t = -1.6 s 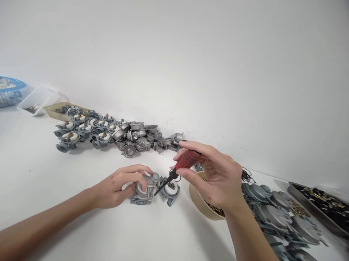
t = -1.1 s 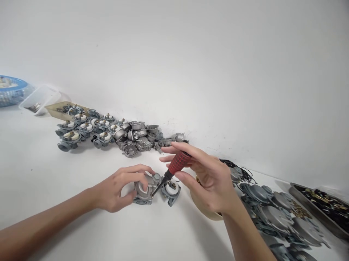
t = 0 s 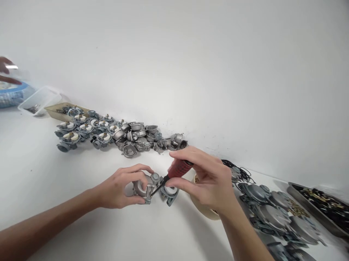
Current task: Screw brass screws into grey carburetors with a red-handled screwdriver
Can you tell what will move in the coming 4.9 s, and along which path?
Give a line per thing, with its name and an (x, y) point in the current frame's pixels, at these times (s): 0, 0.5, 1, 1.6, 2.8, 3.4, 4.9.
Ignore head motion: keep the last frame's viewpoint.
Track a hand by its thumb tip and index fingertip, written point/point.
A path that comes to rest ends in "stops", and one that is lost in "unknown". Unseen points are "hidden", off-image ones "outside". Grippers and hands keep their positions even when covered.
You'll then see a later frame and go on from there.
red-handled screwdriver: (171, 175) (172, 176) (172, 173) (170, 175) (160, 217) hidden (170, 230)
grey carburetor: (142, 188) (143, 188) (142, 188) (143, 188) (142, 193) (139, 196) hidden
left hand: (144, 199)/(142, 191) (144, 200)/(142, 191) (144, 199)/(143, 191) (145, 200)/(143, 191) (138, 205)/(150, 179) (136, 174)/(145, 170) (134, 181)/(138, 181)
right hand: (169, 180)/(170, 153) (174, 178)/(169, 152) (171, 176)/(173, 147) (171, 178)/(170, 152) (163, 219)/(166, 223) (126, 208)/(140, 177) unknown

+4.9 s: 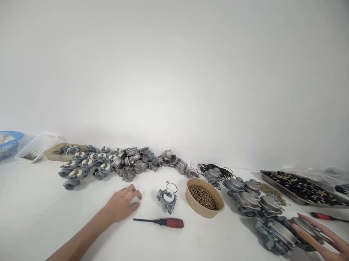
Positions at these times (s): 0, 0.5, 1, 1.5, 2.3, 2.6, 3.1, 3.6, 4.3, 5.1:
grey carburetor: (103, 171) (104, 170) (100, 177) (140, 200) (148, 205) (148, 202) (148, 203) (150, 204) (145, 203) (150, 207)
round grey carburetor cover: hidden hidden hidden hidden (162, 159) (163, 158) (153, 177) (149, 197) (145, 197) (151, 203)
left hand: (136, 201)/(140, 200) (112, 168)/(109, 162) (105, 179)/(103, 170) (141, 207)/(144, 192) (151, 217)/(154, 195) (149, 208)/(150, 189) (149, 201)/(147, 185) (148, 200)/(150, 185) (144, 211)/(148, 187) (146, 215)/(155, 199)

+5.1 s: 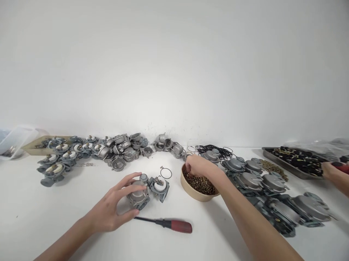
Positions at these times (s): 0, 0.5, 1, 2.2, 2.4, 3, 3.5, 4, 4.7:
grey carburetor: (140, 196) (137, 196) (136, 196) (137, 196) (135, 196) (135, 194) stops
small brass screw: hidden (174, 165) (144, 189) (141, 191) (134, 184) (134, 184) (134, 184) hidden hidden
small brass screw: hidden hidden hidden hidden hidden hidden (157, 173) (144, 197) (143, 195)
left hand: (134, 205)/(144, 188) (136, 201)/(144, 189) (136, 203)/(144, 188) (138, 208)/(142, 187) (137, 210)/(141, 185) (135, 202)/(138, 181) (134, 196)/(138, 182) (135, 198)/(138, 182) (134, 205)/(137, 181)
right hand: (185, 173)/(187, 170) (181, 167)/(179, 170) (164, 185)/(159, 193) (152, 187)/(156, 191) unknown

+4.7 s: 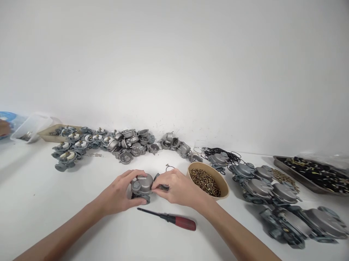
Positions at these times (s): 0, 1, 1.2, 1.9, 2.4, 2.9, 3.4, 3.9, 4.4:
red-handled screwdriver: (168, 217) (175, 217) (183, 178) (159, 171) (156, 174) stops
grey carburetor: (141, 188) (143, 188) (142, 192) (142, 200) stops
round grey carburetor cover: (143, 183) (145, 183) (144, 186) (145, 196) stops
left hand: (141, 198)/(145, 177) (143, 193)/(146, 178) (143, 199)/(146, 183) (143, 208)/(147, 191) (145, 208)/(147, 191) (145, 224)/(147, 190) (145, 218)/(147, 190) stops
right hand: (156, 188)/(152, 194) (192, 214)/(187, 218) (196, 175)/(187, 179) (173, 163)/(164, 165) (160, 176)/(145, 152) (156, 183)/(145, 161) (157, 187)/(147, 167) (158, 182)/(144, 163) (156, 184)/(145, 166)

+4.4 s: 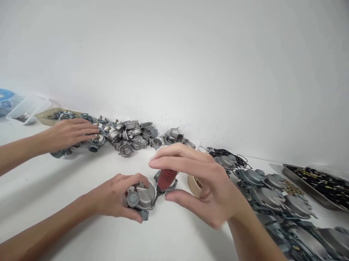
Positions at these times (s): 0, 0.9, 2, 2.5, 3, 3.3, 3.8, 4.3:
red-handled screwdriver: (164, 183) (168, 182) (181, 168) (181, 176) (160, 179) stops
round grey carburetor cover: (145, 195) (144, 194) (143, 194) (139, 198) stops
left hand: (143, 220)/(147, 190) (141, 221)/(146, 188) (138, 222)/(145, 188) (138, 213)/(146, 198) (139, 213)/(147, 196) (139, 215)/(147, 196) (140, 217)/(147, 196) (140, 217)/(149, 193)
right hand: (163, 192)/(151, 169) (163, 198)/(157, 170) (173, 169)/(174, 143) (175, 175)/(180, 143) (154, 183)/(151, 158) (149, 189)/(146, 163) (150, 185)/(146, 162) (153, 187)/(147, 160)

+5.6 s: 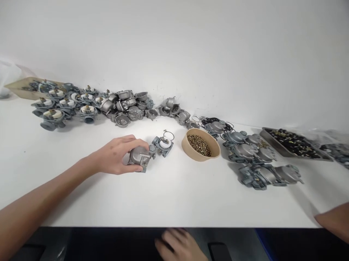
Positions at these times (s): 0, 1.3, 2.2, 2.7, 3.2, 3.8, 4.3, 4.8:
red-handled screwdriver: hidden hidden (161, 128) (161, 132) (164, 132) (162, 128) (167, 130) (166, 135)
left hand: (142, 167)/(146, 152) (143, 169)/(149, 151) (142, 164)/(148, 153) (145, 165)/(150, 150) (145, 166)/(151, 150) (147, 169)/(153, 148) (147, 169)/(151, 149) (147, 170)/(150, 151)

